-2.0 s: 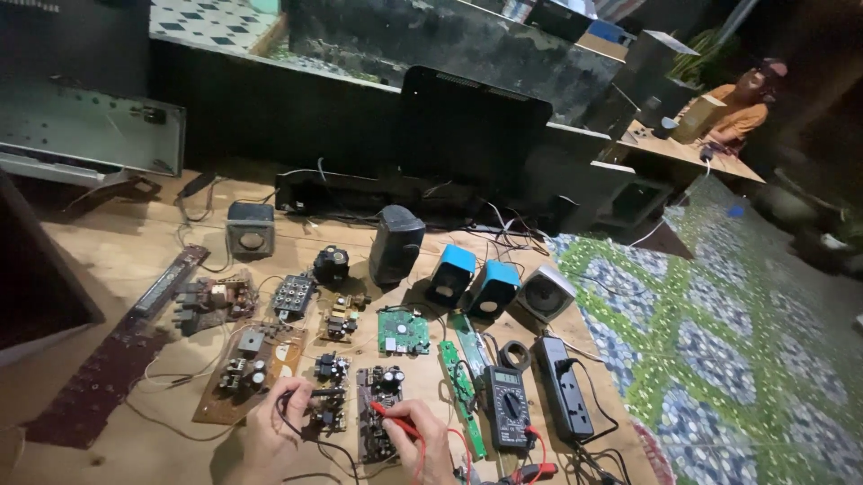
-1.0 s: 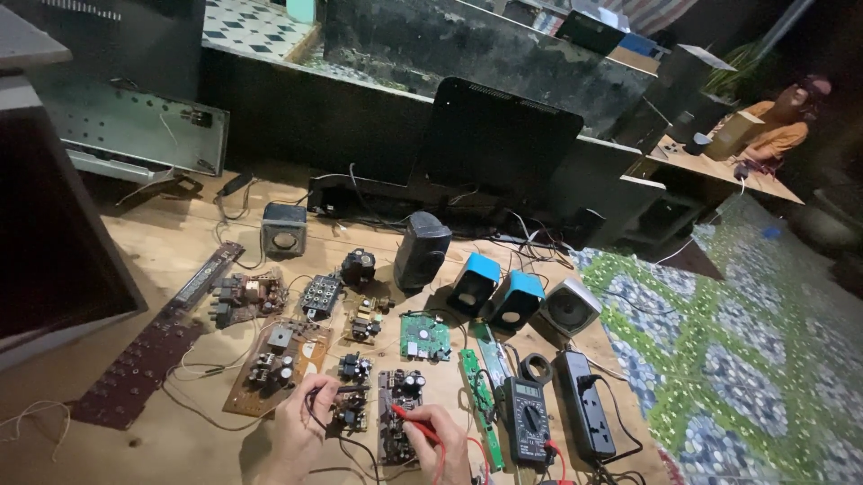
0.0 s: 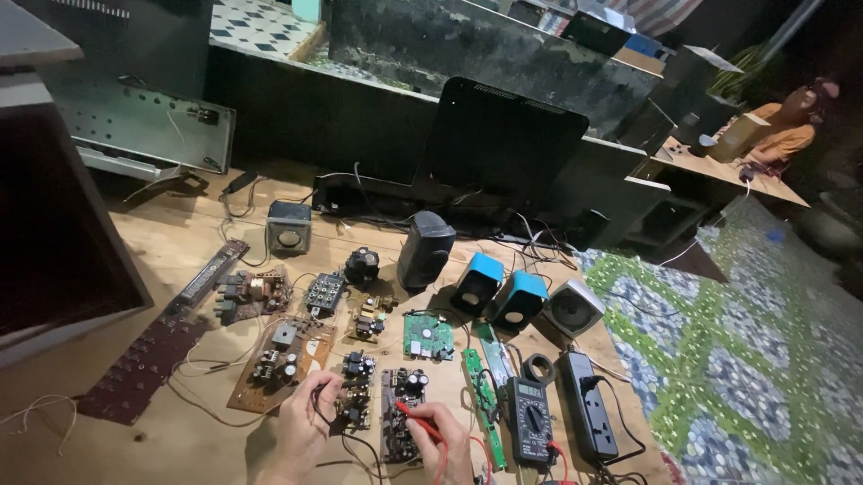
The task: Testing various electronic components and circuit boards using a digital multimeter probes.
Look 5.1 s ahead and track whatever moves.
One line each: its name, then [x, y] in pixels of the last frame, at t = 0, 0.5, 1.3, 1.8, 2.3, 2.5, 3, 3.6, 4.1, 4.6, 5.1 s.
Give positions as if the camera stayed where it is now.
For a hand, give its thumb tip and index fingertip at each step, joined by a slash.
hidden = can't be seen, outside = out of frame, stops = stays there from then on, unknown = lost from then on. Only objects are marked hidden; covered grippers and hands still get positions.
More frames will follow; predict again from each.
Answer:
red multimeter probe: [417, 419] [418, 422] [420, 422] [419, 419] [425, 430] [423, 430] [432, 417] [542, 483] outside outside outside
black multimeter probe: [341, 385] [336, 386] [328, 387] [333, 385] [328, 391] [328, 392] [322, 390] outside outside outside hidden
left hand: [337, 385]/[344, 385] [329, 382]/[339, 383] [321, 383]/[329, 385] [333, 386]/[342, 387] [318, 384]/[329, 388] [316, 384]/[327, 392] [320, 396]/[323, 387] outside/[497, 481] outside outside outside
right hand: [410, 421]/[409, 417] [410, 420]/[410, 420] [412, 420]/[409, 419] [411, 420]/[409, 418] [417, 422]/[414, 429] [415, 424]/[413, 427] [424, 417]/[423, 414] outside/[531, 469] outside/[480, 479] outside/[482, 471] outside

